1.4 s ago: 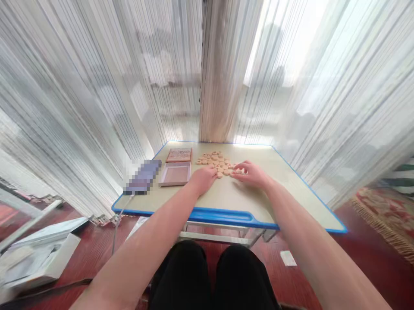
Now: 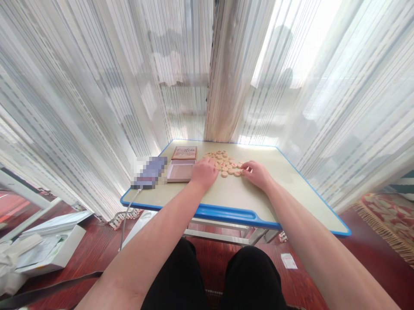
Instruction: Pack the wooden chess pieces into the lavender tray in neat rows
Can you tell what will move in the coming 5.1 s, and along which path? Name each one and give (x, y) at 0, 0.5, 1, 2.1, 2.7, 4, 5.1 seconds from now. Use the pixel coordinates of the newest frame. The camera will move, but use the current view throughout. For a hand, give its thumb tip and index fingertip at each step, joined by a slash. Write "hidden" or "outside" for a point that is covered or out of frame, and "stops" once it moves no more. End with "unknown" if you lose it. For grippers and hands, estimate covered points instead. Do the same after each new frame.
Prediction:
lavender tray: (180, 172) (180, 172) (179, 173) (201, 183) (216, 191) (221, 187) (221, 187)
left hand: (214, 167)/(214, 166) (208, 167)/(206, 165) (209, 170)/(202, 165) (188, 173)/(192, 170) (207, 175)/(214, 175) (212, 168)/(214, 174) (209, 155)/(215, 151)
right hand: (243, 170)/(241, 170) (245, 165)/(242, 165) (247, 166)/(245, 164) (238, 171)/(237, 169) (236, 172)/(232, 168) (239, 171)/(232, 167) (231, 163)/(228, 165)

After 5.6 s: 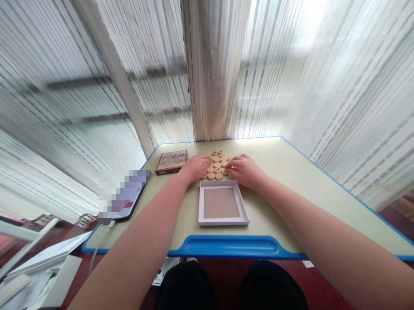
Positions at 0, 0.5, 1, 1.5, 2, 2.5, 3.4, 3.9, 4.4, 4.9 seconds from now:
left hand: (211, 157)/(212, 160) (211, 167)/(214, 166) (216, 173)/(213, 173) (213, 171)/(214, 172) (213, 170)/(213, 172) (219, 175)/(217, 175) (221, 176)/(217, 175) (220, 174)/(217, 175) (220, 173)/(217, 175) (218, 169)/(211, 178)
right hand: (228, 167)/(224, 169) (228, 168)/(226, 171) (225, 170)/(225, 171) (224, 173)/(224, 171) (225, 167)/(222, 167) (234, 179)/(232, 176) (232, 166)/(236, 173) (241, 175)/(238, 172) (239, 168)/(235, 167) (232, 166)/(234, 167)

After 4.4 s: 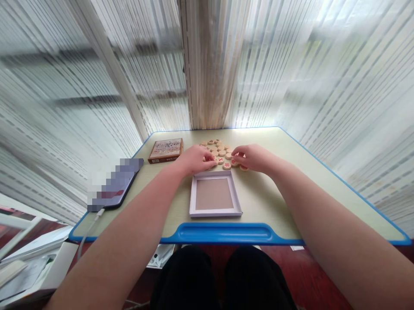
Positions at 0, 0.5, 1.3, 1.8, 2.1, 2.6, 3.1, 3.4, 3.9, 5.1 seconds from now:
round wooden chess piece: hidden hidden hidden hidden hidden hidden hidden hidden (243, 155) (249, 161)
left hand: (217, 163)/(213, 164) (215, 159)/(208, 167) (208, 167)/(206, 166) (209, 166)/(207, 165) (208, 163)/(208, 164) (204, 159)/(207, 162) (199, 162)/(204, 155) (206, 161)/(203, 162) (208, 160)/(203, 161) (209, 161)/(205, 162)
right hand: (236, 158)/(232, 157) (229, 156)/(231, 157) (231, 151)/(233, 159) (245, 158)/(247, 157) (243, 160)/(245, 156) (243, 161)/(248, 164) (242, 156)/(246, 165) (247, 155)/(249, 161) (243, 154)/(245, 158) (252, 157)/(253, 164)

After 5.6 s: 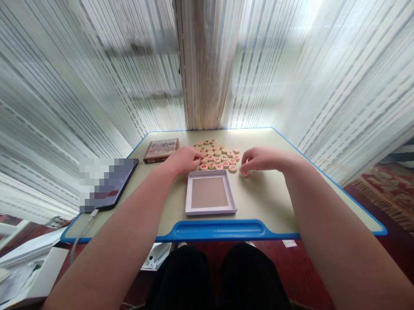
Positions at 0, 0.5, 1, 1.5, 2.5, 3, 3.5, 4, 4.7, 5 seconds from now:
lavender tray: (210, 192) (210, 192) (210, 192) (210, 192) (210, 192) (230, 201) (223, 200) stops
round wooden chess piece: hidden hidden hidden hidden (218, 169) (219, 168) (209, 181) (207, 186) stops
round wooden chess piece: (244, 172) (244, 163) (242, 162) hidden hidden hidden hidden hidden hidden hidden
left hand: (198, 160)/(203, 161) (198, 157)/(201, 159) (198, 158)/(203, 158) (204, 166)/(203, 166) (206, 168)/(206, 164) (207, 184)/(206, 180) (204, 178)/(201, 170) (202, 177)/(203, 171) (204, 177)/(203, 171) (206, 171)/(209, 166)
right hand: (243, 170)/(244, 168) (243, 165)/(244, 159) (243, 163)/(241, 156) (225, 160)/(221, 161) (221, 165)/(219, 165) (219, 169)/(221, 165) (210, 185)/(211, 178) (209, 186)/(207, 185) (208, 185)/(211, 182) (212, 167)/(213, 167)

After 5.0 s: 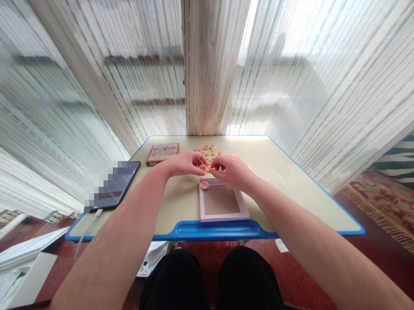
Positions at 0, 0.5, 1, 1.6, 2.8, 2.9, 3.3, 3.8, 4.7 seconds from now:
round wooden chess piece with red character: (203, 167) (208, 167) (209, 159) (209, 164) (202, 183) stops
left hand: (207, 174)/(208, 169) (211, 174)/(211, 174) (211, 164)/(211, 161) (210, 168)/(209, 160) (202, 158)/(199, 159) (200, 158)/(198, 158) (199, 156)/(196, 157) (200, 157)/(196, 158) (200, 164)/(196, 164)
right hand: (212, 170)/(212, 171) (209, 171)/(208, 171) (213, 164)/(211, 161) (212, 166)/(212, 162) (205, 185)/(205, 181) (205, 186)/(205, 181) (204, 185)/(203, 183) (204, 187)/(203, 183) (209, 175)/(207, 172)

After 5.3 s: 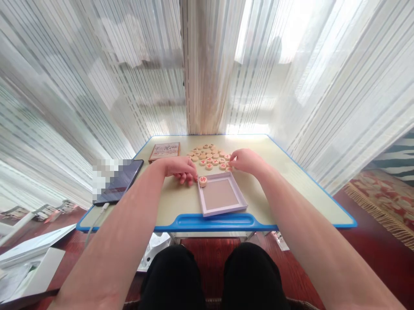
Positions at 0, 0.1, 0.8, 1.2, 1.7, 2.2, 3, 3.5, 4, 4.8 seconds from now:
lavender tray: (221, 194) (222, 194) (223, 195) (223, 195) (222, 195) (213, 192) (214, 189) (214, 185) (216, 186) (218, 190)
round wooden chess piece: hidden hidden hidden hidden hidden hidden hidden (231, 163) (231, 163) (209, 186)
left hand: (198, 179)/(195, 180) (201, 178)/(196, 180) (202, 179)/(200, 181) (202, 178)/(201, 180) (202, 179)/(200, 180) (196, 175)/(194, 174) (199, 173)/(195, 171) stops
right hand: (232, 163)/(231, 162) (232, 163)/(229, 161) (221, 168)/(222, 166) (235, 157)/(232, 157) (238, 161)/(231, 158) (229, 166)/(221, 166) (235, 161)/(230, 158) (230, 163)/(230, 160) (230, 163)/(229, 160) (214, 186)/(210, 185)

